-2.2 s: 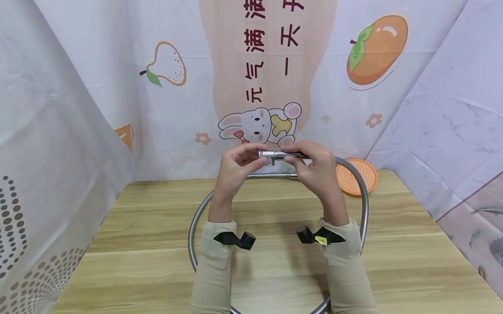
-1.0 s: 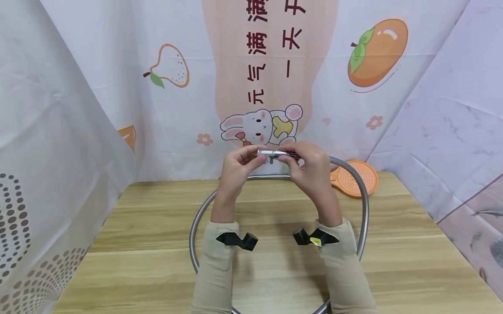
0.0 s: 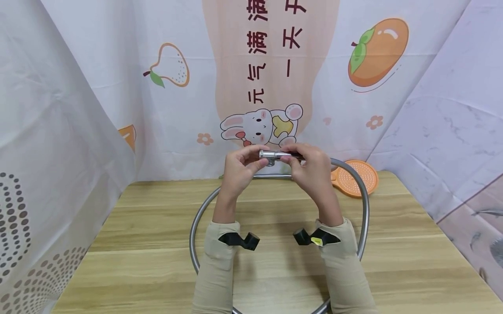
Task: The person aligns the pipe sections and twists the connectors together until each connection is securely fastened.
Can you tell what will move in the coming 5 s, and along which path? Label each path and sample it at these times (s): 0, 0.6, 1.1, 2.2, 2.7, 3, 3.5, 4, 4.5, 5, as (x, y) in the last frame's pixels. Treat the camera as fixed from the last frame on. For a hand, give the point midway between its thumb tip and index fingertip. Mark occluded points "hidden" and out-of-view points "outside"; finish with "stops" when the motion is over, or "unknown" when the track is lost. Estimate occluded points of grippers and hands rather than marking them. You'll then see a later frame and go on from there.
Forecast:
silver shower hose with orange shower head: (366, 212) (365, 212) (362, 212) (355, 211) (356, 212) (330, 307) (334, 296) (339, 270) (334, 262) (335, 259)
small metal angle valve: (269, 156) (268, 156) (264, 154) (253, 158) (255, 157) (253, 155) (237, 154) (233, 153) (240, 154) (240, 170)
left hand: (267, 155) (265, 155) (262, 154) (248, 158) (250, 157) (248, 155) (231, 153) (227, 153) (236, 154) (236, 170)
right hand: (280, 153) (279, 155) (277, 156) (273, 161) (278, 161) (288, 159) (290, 163) (307, 163) (316, 146) (307, 155)

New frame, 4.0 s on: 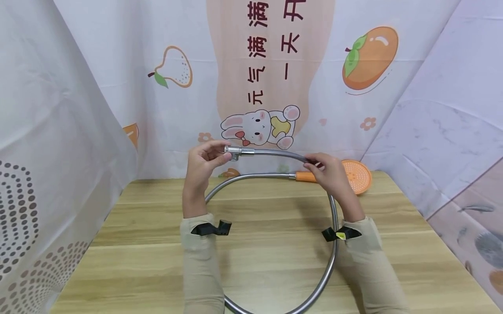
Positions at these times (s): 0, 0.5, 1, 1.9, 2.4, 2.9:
small metal angle valve: (233, 151) (240, 152) (239, 167) (239, 178) stops
left hand: (228, 150) (236, 152) (236, 168) (236, 178) (234, 183) (234, 182)
right hand: (304, 161) (312, 146) (304, 154) (296, 169) (292, 175) (292, 177)

